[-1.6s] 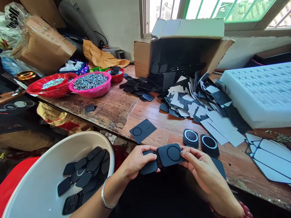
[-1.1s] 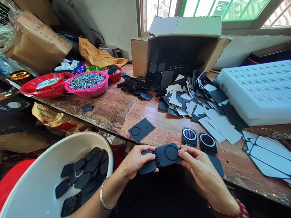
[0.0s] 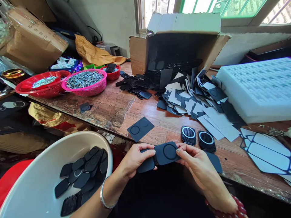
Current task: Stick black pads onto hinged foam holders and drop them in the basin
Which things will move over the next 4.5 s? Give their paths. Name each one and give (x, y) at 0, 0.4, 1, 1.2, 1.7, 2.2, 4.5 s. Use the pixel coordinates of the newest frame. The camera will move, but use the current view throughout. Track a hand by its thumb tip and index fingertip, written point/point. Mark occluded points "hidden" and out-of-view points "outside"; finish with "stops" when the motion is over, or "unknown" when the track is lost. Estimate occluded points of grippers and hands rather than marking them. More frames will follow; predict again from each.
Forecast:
black hinged foam holder: (156, 158) (155, 158) (155, 157) (155, 157) (156, 162) (165, 174) (102, 134)
black pad with embossed ring: (167, 153) (166, 152) (165, 152) (165, 152) (167, 157) (174, 167) hidden
left hand: (162, 152)/(157, 150) (159, 152)/(157, 150) (159, 152)/(159, 152) (159, 152)/(159, 152) (161, 157)/(160, 156) (173, 175)/(173, 172) (107, 133)/(107, 128)
right hand: (175, 148)/(178, 156) (175, 148)/(179, 157) (174, 149)/(177, 156) (174, 149)/(177, 156) (174, 152)/(182, 159) (181, 152)/(178, 162) (171, 155)/(170, 161)

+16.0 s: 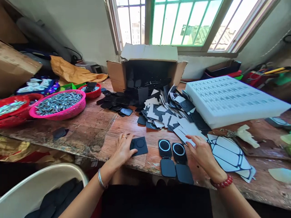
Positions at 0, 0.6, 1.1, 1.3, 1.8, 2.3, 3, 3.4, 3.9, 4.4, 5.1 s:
black hinged foam holder: (166, 158) (164, 157) (163, 159) (163, 159) (163, 159) (163, 159) (163, 159) (163, 159) (156, 155) (148, 157) (152, 163)
black pad with embossed ring: (142, 145) (141, 144) (140, 144) (140, 145) (146, 143) (151, 155) (144, 149) (171, 142) (174, 142) (167, 154) (162, 155)
black pad with embossed ring: (132, 147) (131, 146) (131, 145) (131, 146) (135, 150) (139, 165) (132, 158) (112, 133) (107, 131) stops
two-pad backing sheet: (137, 147) (136, 147) (136, 146) (136, 147) (140, 147) (146, 162) (137, 155) (115, 129) (109, 127) stops
left hand: (135, 149)/(136, 138) (165, 173)/(170, 155) (136, 147)/(134, 139) (135, 149)/(131, 140) (140, 141)/(138, 139) (145, 151)/(146, 152) (142, 146)/(141, 148) (123, 132)/(124, 128) (156, 166)/(157, 151) (152, 155)/(153, 151) (154, 159)/(159, 155)
right hand: (187, 141)/(183, 137) (176, 162)/(174, 148) (180, 152)/(176, 146) (200, 150)/(198, 142) (210, 148)/(209, 142) (150, 147)/(149, 142) (152, 149)/(146, 151) (179, 141)/(178, 137) (178, 142)/(180, 140) (169, 144)/(172, 151) (164, 146)/(168, 152)

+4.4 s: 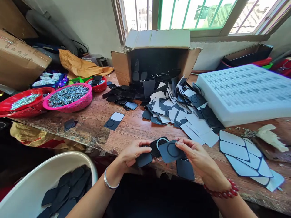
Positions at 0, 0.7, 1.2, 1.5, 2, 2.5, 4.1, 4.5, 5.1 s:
black hinged foam holder: (152, 153) (156, 159) (156, 159) (156, 159) (156, 160) (156, 158) (62, 185) hidden hidden
black pad with embossed ring: (171, 151) (166, 152) (166, 153) (166, 153) (166, 153) (165, 152) (76, 172) hidden hidden
left hand: (155, 151)/(157, 147) (158, 156)/(163, 152) (159, 156)/(164, 152) (159, 156)/(164, 152) (160, 157)/(164, 153) (160, 155)/(163, 152) (72, 174)/(75, 177) unknown
right hand: (175, 141)/(178, 149) (169, 143)/(173, 149) (170, 142)/(173, 149) (170, 143)/(173, 150) (169, 144)/(173, 150) (171, 147)/(173, 152) (182, 151)/(180, 158) (161, 161)/(166, 171) (155, 164)/(159, 172)

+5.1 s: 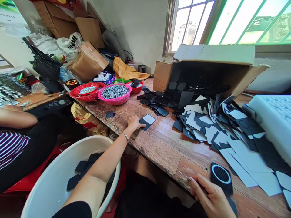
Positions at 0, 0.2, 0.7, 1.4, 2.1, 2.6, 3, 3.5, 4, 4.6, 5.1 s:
black hinged foam holder: (224, 190) (224, 190) (224, 190) (224, 190) (215, 186) (178, 161) (181, 168) (183, 167) (185, 181) (188, 184) (188, 184)
black pad with embossed ring: (143, 125) (151, 127) (196, 165) (239, 189) outside (234, 168) (202, 165) (224, 166) (211, 179) (205, 178) (205, 179)
two-pad backing sheet: (146, 122) (156, 124) (196, 173) (197, 157) outside stops
left hand: (145, 126)/(141, 120) (153, 127)/(151, 123) (202, 171)/(207, 171) (203, 155)/(191, 160) (226, 208)/(231, 203) (192, 163)/(185, 156) (197, 167)/(193, 160) (195, 170)/(193, 165) (196, 185)/(199, 178) (197, 187)/(203, 182) (196, 188)/(202, 183)
right hand: (188, 181)/(189, 192) (193, 175)/(190, 175) (203, 166)/(199, 164) (262, 202)/(265, 208) outside (254, 176)/(253, 178) (209, 167)/(208, 167) (232, 167)/(231, 177) (220, 174)/(223, 187) (214, 175)/(216, 188) (212, 175)/(214, 187)

